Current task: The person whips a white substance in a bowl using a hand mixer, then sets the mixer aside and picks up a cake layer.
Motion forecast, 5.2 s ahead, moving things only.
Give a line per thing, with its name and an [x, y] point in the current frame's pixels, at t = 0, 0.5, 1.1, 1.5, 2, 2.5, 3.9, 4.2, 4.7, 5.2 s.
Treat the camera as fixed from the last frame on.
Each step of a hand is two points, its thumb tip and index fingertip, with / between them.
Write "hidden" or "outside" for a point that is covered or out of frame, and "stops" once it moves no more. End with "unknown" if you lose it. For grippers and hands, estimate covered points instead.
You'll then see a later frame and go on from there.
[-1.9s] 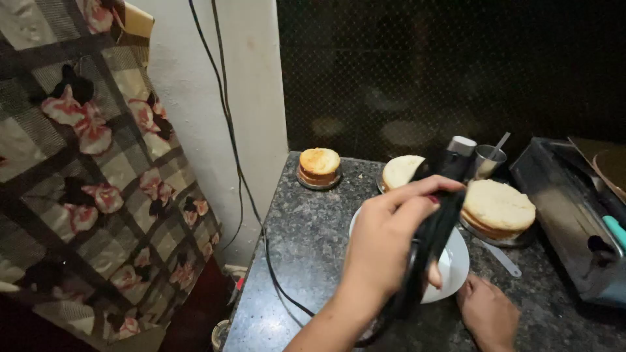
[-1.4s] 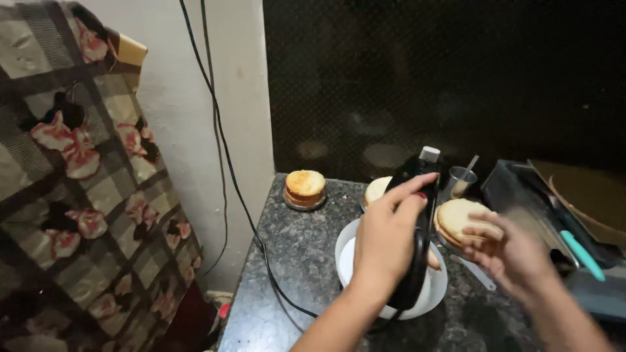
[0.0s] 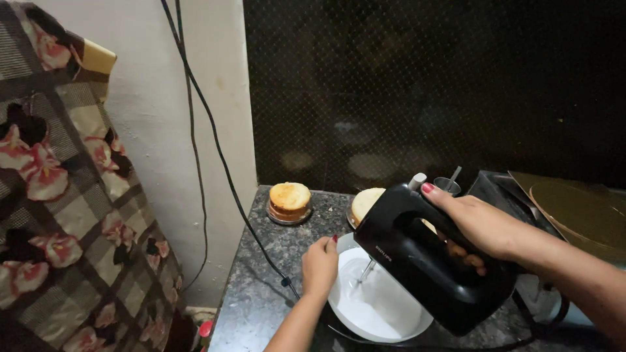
black electric hand mixer: [435, 259] [456, 275] [444, 268] [468, 279] [456, 270] [471, 267] [472, 285] [457, 275] [474, 267] [473, 259]
right hand: [425, 183]/[446, 240] [428, 229]/[463, 264] [422, 218]/[448, 253] [449, 231]/[488, 276] [436, 223]/[465, 259] [447, 227]/[478, 249] [455, 245]/[462, 221] [447, 236]/[449, 202] [461, 228]/[461, 196] [451, 217]/[452, 188]

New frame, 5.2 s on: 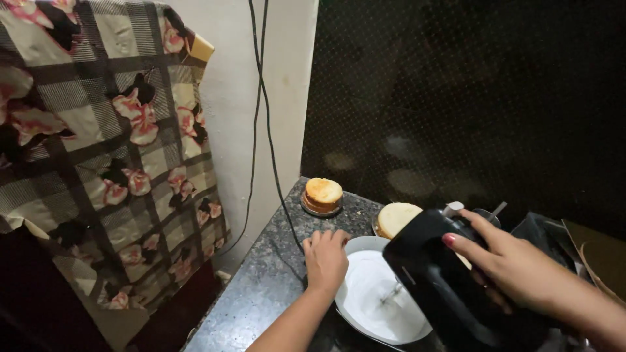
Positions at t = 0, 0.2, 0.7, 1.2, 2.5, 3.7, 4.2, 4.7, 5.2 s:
black electric hand mixer: [462, 286] [452, 272] [448, 273] [444, 276] [445, 278] [460, 285] [472, 302] [479, 311] [496, 322]
left hand: [341, 242]/[346, 240] [339, 247]/[349, 239] [341, 249]/[351, 242] [338, 250]/[349, 242] [337, 252]/[346, 243] [337, 254]/[349, 246] [339, 257]/[352, 245] [339, 261]/[347, 248] [340, 255]/[339, 257]
right hand: [447, 237]/[462, 215] [442, 227]/[455, 207] [444, 226]/[454, 208] [431, 226]/[444, 204] [430, 226]/[442, 200] [447, 246]/[457, 257] [456, 258]/[470, 268] [464, 259]/[479, 279] [483, 261]/[496, 284]

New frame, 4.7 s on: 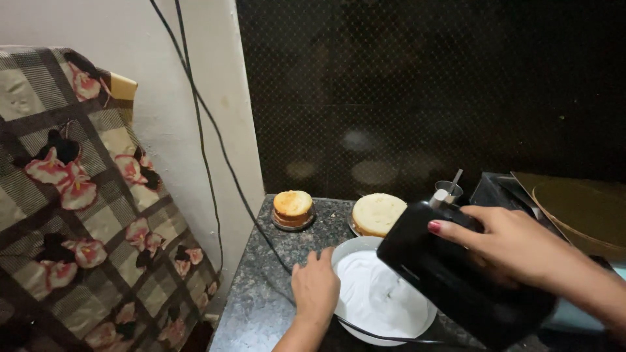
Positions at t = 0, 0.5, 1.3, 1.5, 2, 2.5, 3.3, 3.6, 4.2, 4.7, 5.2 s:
black electric hand mixer: [464, 275] [481, 280] [452, 255] [435, 254] [427, 247] [433, 246] [453, 261] [425, 255] [433, 260] [426, 255] [420, 253]
left hand: [325, 265]/[330, 250] [325, 258]/[325, 260] [318, 253]/[324, 236] [318, 254]/[324, 237] [319, 255]/[327, 236] [320, 256]/[327, 237] stops
right hand: [437, 230]/[456, 244] [454, 227]/[472, 243] [431, 214]/[451, 230] [429, 211]/[441, 229] [417, 206]/[433, 219] [415, 208]/[434, 220] [415, 212]/[436, 224] [402, 210]/[417, 221] [401, 210]/[422, 226] [398, 206]/[425, 229] [398, 208]/[423, 231]

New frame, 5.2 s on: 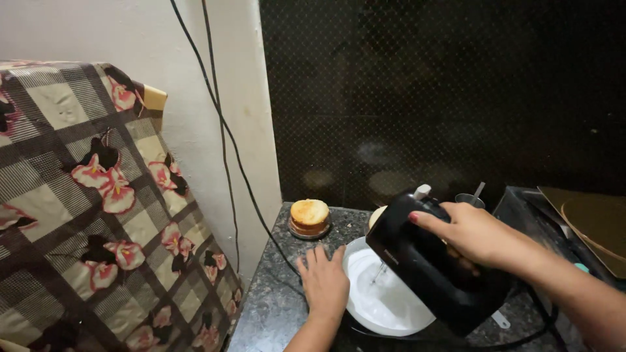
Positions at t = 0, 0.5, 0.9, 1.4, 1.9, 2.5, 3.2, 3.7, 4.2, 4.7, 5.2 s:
black electric hand mixer: [439, 264] [463, 265] [431, 257] [476, 280] [443, 256] [461, 262] [454, 261] [461, 260] [478, 263] [488, 266] [491, 272]
right hand: [418, 218]/[442, 242] [441, 214]/[455, 233] [396, 209]/[432, 234] [449, 230]/[469, 249] [419, 207]/[441, 231] [439, 220]/[461, 237] [442, 221]/[457, 234] [446, 222]/[457, 232] [454, 222]/[475, 240] [458, 217]/[481, 238] [458, 216]/[480, 239]

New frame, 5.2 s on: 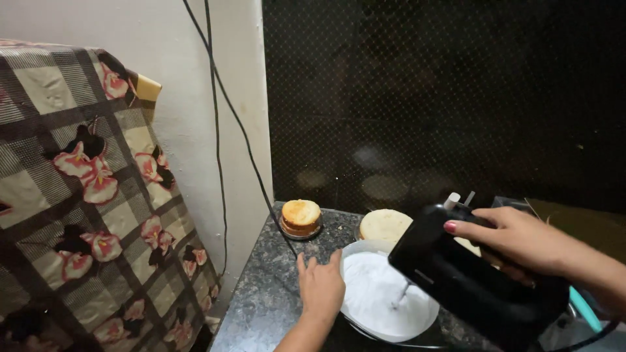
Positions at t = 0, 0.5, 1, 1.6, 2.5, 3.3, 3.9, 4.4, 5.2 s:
black electric hand mixer: [477, 277] [465, 276] [447, 268] [448, 266] [464, 259] [453, 268] [457, 270] [462, 273] [442, 253]
left hand: [331, 266]/[337, 250] [332, 266]/[337, 250] [333, 266]/[337, 250] [334, 268]/[338, 250] [335, 269]/[339, 252] [337, 268]/[342, 252] [336, 266]/[342, 248] [351, 252]/[345, 229] [529, 298]/[451, 220]
right hand: [448, 222]/[468, 245] [441, 219]/[464, 247] [430, 218]/[448, 237] [430, 215]/[452, 241] [437, 222]/[453, 229] [428, 217]/[443, 231] [436, 222]/[449, 232] [436, 222]/[450, 235] [456, 217]/[446, 236]

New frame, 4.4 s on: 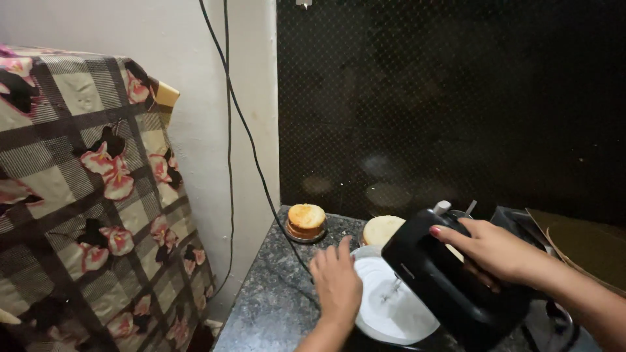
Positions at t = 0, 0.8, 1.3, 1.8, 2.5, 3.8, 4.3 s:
black electric hand mixer: [457, 280] [438, 260] [421, 281] [418, 287] [415, 283] [417, 286] [392, 254]
left hand: [350, 258]/[345, 235] [518, 303]/[446, 228] [415, 244]/[436, 227] [383, 217]/[430, 232] [373, 216]/[422, 231] [393, 221]/[428, 231] [367, 195]/[405, 202]
right hand: [433, 230]/[446, 243] [452, 226]/[443, 244] [469, 260]/[462, 281] [444, 322]/[438, 321] [447, 321]/[440, 321] [438, 319]/[432, 319] [437, 319]/[432, 319]

